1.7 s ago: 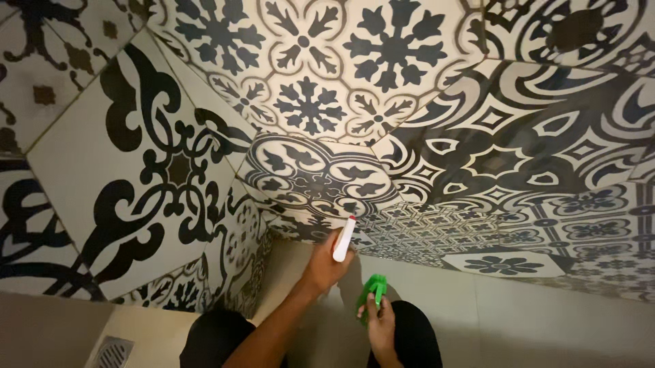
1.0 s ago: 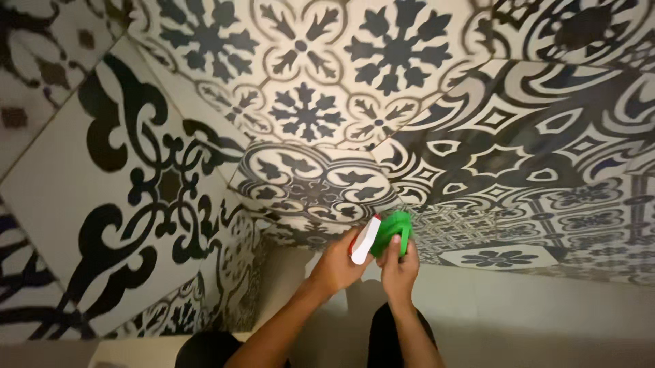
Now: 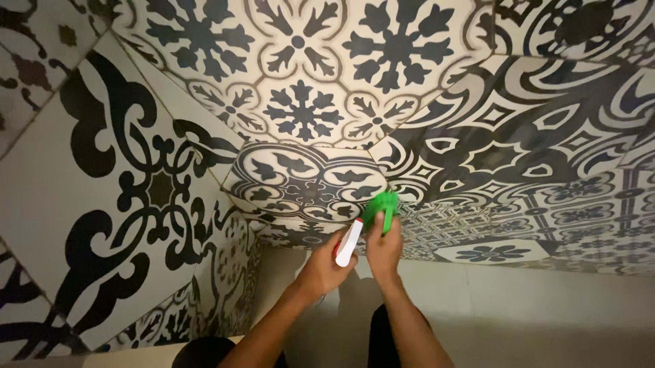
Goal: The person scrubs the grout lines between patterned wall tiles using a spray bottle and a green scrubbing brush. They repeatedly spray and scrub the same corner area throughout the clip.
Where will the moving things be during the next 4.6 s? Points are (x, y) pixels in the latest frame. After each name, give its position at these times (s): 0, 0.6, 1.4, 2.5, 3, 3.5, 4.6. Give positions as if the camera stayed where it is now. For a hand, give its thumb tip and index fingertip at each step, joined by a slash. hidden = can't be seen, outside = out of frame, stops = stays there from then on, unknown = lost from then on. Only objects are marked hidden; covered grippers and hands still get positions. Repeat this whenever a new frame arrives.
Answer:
white spray bottle with red nozzle: (348, 245) (348, 246) (342, 245) (342, 246) (341, 245) (338, 243) (331, 238)
green scrubbing brush: (383, 208) (375, 215) (382, 198) (379, 197) (373, 198) (374, 196) (371, 202)
left hand: (353, 261)/(352, 236) (353, 259)/(357, 228) (349, 257)/(351, 226) (349, 261)/(349, 232) (347, 256)/(346, 227) (346, 256)/(345, 227) (336, 254)/(331, 223)
right hand: (377, 213)/(376, 226) (371, 224)/(370, 233) (378, 205)/(376, 214) (373, 203)/(370, 216) (371, 203)/(368, 216) (370, 202)/(366, 217) (367, 208)/(362, 215)

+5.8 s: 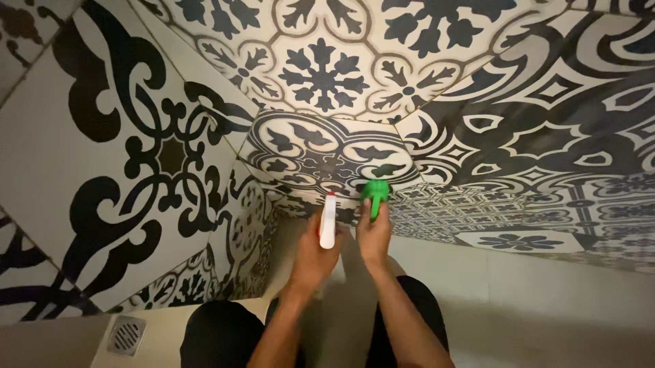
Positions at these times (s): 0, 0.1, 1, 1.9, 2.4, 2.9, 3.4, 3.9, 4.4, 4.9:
white spray bottle with red nozzle: (327, 223) (330, 227) (341, 223) (342, 216) (293, 194) (290, 204) (295, 207) stops
green scrubbing brush: (377, 193) (375, 195) (384, 192) (385, 180) (371, 181) (352, 180) (346, 180) (343, 176) (342, 180) (330, 177)
left hand: (343, 237)/(332, 221) (344, 242)/(336, 228) (353, 235)/(346, 217) (350, 229)/(345, 218) (305, 206)/(300, 190) (298, 219)/(298, 207) (305, 218)/(305, 207) (306, 220)/(308, 207) (311, 220)/(309, 202) (309, 215)/(307, 198)
right hand: (366, 201)/(365, 207) (367, 203)/(367, 210) (374, 200)/(370, 204) (377, 190)/(374, 193) (363, 189)/(358, 195) (343, 190)/(342, 195) (337, 190)/(336, 193) (332, 186)/(331, 189) (333, 190)/(333, 194) (318, 185)/(319, 191)

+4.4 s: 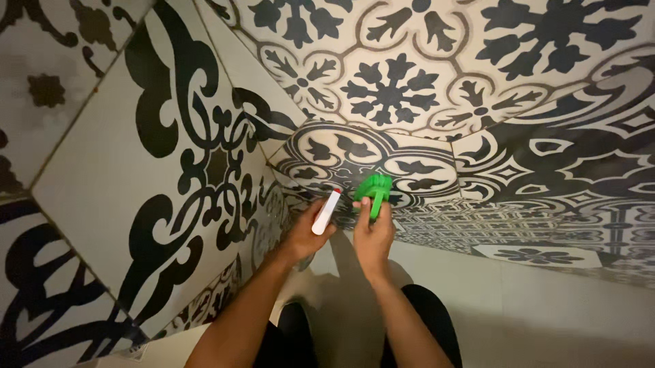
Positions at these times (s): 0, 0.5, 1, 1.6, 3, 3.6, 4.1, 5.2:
white spray bottle with red nozzle: (324, 215) (323, 211) (324, 210) (323, 209) (339, 215) (278, 214) (281, 210) (282, 208)
green scrubbing brush: (375, 190) (363, 187) (361, 189) (359, 182) (414, 208) (383, 244) (336, 192) (333, 185)
left hand: (335, 228)/(332, 209) (333, 223)/(331, 206) (332, 224)/(331, 208) (331, 223)/(331, 207) (342, 226)/(340, 211) (301, 225)/(298, 217) (297, 217)/(287, 204) (295, 212)/(289, 201)
right hand: (365, 201)/(364, 205) (351, 195)/(351, 201) (349, 199)/(348, 208) (347, 193)/(345, 197) (405, 219)/(403, 220) (378, 258)/(372, 259) (328, 207)/(325, 208) (328, 199)/(321, 200)

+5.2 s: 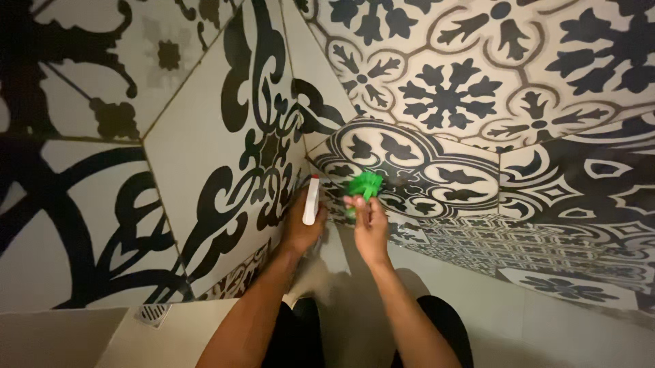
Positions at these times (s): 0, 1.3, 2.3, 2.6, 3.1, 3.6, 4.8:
white spray bottle with red nozzle: (311, 202) (312, 200) (316, 207) (313, 206) (328, 218) (315, 206) (296, 224)
green scrubbing brush: (365, 186) (358, 189) (378, 216) (401, 271) (390, 285) (379, 284) (329, 163)
left hand: (324, 208)/(318, 196) (325, 203)/(314, 181) (327, 210)/(323, 203) (331, 207)/(315, 197) (346, 211)/(338, 215) (330, 202)/(327, 196) (310, 214)/(306, 198)
right hand: (359, 200)/(351, 200) (345, 201)/(345, 209) (368, 225)/(369, 230) (396, 279)/(391, 283) (389, 294)/(384, 301) (379, 294)/(376, 302) (321, 188)/(322, 186)

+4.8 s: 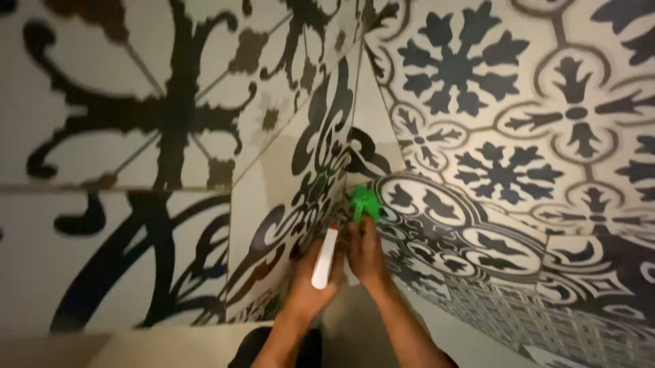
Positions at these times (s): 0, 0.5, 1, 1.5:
white spray bottle with red nozzle: (324, 260) (321, 274) (316, 269) (319, 265)
green scrubbing brush: (364, 203) (353, 195) stops
left hand: (340, 253)/(338, 236) (339, 270)/(335, 252) (332, 260)/(328, 238) (335, 255)/(329, 231)
right hand: (353, 226)/(354, 224) (340, 216)/(339, 212) (340, 210)/(339, 207) (336, 213)/(335, 214)

